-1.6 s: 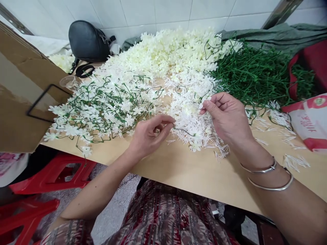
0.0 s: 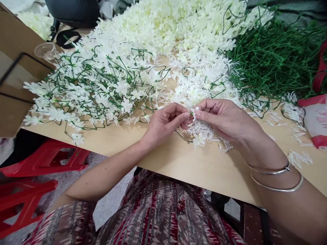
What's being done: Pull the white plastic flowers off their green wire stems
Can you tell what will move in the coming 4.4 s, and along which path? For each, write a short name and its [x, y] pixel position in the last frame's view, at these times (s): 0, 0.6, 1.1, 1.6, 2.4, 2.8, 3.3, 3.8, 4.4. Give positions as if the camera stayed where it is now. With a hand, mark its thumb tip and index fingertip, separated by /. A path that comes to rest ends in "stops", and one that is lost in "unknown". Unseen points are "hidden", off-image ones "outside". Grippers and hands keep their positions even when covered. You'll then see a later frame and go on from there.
right hand: [189, 117]/[195, 117] [188, 114]/[195, 117] [185, 115]/[193, 117] [192, 111]/[193, 108] [187, 116]/[194, 116] [185, 117]/[194, 116] [192, 113]/[194, 112] [187, 116]/[193, 115] [184, 117]/[189, 118]

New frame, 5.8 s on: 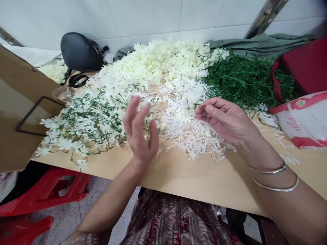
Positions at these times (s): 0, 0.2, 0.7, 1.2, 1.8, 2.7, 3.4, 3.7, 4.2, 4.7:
green wire stem: [197, 104] [200, 106] [198, 108] [198, 107] [196, 107] [192, 108] [191, 108] [193, 111] [198, 106] [194, 105]
white plastic flower: hidden hidden hidden hidden hidden [190, 113] [189, 115] [181, 110] [183, 111] [183, 112]
left hand: [152, 121]/[152, 102] [180, 134]/[190, 124] [183, 124]/[186, 115] [187, 118]/[186, 118] [185, 117]/[187, 111] [191, 119]/[185, 120] [188, 118]/[183, 119] [181, 113]/[181, 107] [185, 113]/[183, 112] [182, 113]/[183, 111]
right hand: [204, 108]/[203, 109] [206, 103]/[210, 106] [197, 118]/[198, 122] [202, 109]/[207, 111] [204, 110]/[204, 109] [196, 114]/[193, 110] [193, 115]/[194, 117] [199, 115]/[199, 117] [195, 122]/[196, 125] [194, 115]/[198, 113]

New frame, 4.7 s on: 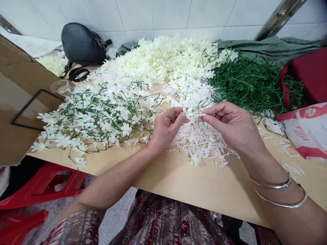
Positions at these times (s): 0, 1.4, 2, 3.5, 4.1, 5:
white plastic flower: [188, 113] [194, 117] [197, 116] [196, 115] [195, 115] [198, 117]
left hand: [187, 114]/[188, 113] [197, 119]/[196, 117] [193, 121]/[198, 119] [196, 118]/[192, 117] [195, 116]/[191, 118] [199, 121]/[197, 120]
right hand: [200, 117]/[205, 116] [197, 120]/[196, 122] [194, 121]/[196, 122] [199, 116]/[201, 116] [197, 117]/[201, 118] [198, 118]/[198, 119]

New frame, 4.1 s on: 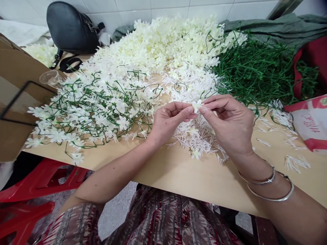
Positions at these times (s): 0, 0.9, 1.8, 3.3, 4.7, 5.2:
green wire stem: [202, 96] [204, 97] [202, 98] [202, 96] [209, 99] [196, 117]
white plastic flower: [197, 106] [200, 109] [197, 115] [195, 109] [229, 91] [211, 102]
left hand: [196, 108]/[192, 110] [200, 112]/[198, 112] [200, 111]/[195, 116] [199, 111]/[192, 111] [200, 95]/[199, 96] [197, 109]/[196, 108]
right hand: [199, 109]/[203, 110] [199, 110]/[200, 110] [196, 114]/[198, 119] [193, 112]/[195, 110] [228, 89]/[232, 89] [210, 104]/[213, 104]

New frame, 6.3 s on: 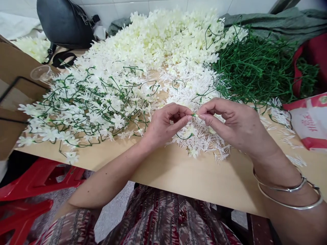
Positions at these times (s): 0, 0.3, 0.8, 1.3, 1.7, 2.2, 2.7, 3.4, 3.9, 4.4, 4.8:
white plastic flower: [196, 116] [195, 117] [195, 115] [194, 116] [196, 115] [194, 114] [192, 116] [198, 115] [196, 118] [198, 117] [202, 117]
left hand: [193, 117]/[192, 118] [193, 117]/[189, 120] [194, 116]/[193, 114] [192, 116]/[191, 118] [191, 116]/[193, 115] [193, 115]/[191, 114] [197, 119]/[190, 115] [195, 116]/[191, 115] [191, 114]/[185, 104] [197, 120]/[188, 108] [197, 121]/[190, 110]
right hand: [200, 116]/[198, 119] [197, 117]/[197, 120] [194, 115]/[197, 116] [194, 116]/[198, 119] [196, 116]/[199, 118] [191, 114]/[196, 113] [192, 118]/[193, 119] [195, 117]/[198, 108] [193, 118]/[192, 108] [193, 118]/[200, 113] [196, 119]/[205, 114]

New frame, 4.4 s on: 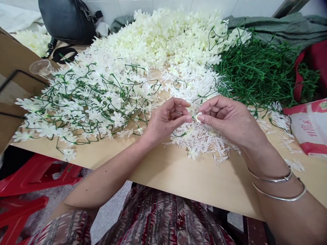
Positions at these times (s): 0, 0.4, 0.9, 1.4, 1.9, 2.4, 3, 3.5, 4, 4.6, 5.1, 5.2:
green wire stem: [179, 133] [179, 135] [179, 137] [179, 137] [186, 122] [185, 126] [185, 123] [183, 126] [184, 128] [183, 127] stops
white plastic flower: [199, 118] [204, 118] [203, 121] [196, 122] [196, 119] [193, 122] [193, 113] [193, 116] [194, 116] [191, 115] [191, 109] [191, 108]
left hand: [198, 120]/[189, 109] [198, 122]/[191, 111] [198, 124]/[191, 114] [196, 122]/[189, 113] [194, 117]/[191, 119] [191, 120]/[189, 126] [189, 112]/[186, 119] [190, 113]/[188, 118] [190, 117]/[187, 124] [188, 117]/[187, 124] [187, 110]/[186, 117] [188, 111]/[186, 117]
right hand: [194, 118]/[201, 113] [197, 120]/[206, 115] [197, 124]/[207, 117] [191, 122]/[194, 121] [192, 118]/[197, 120] [188, 121]/[195, 122] [189, 124]/[197, 110] [193, 114]/[195, 115] [190, 115]/[195, 116] [187, 115]/[192, 114] [194, 112]/[196, 108] [194, 112]/[192, 111]

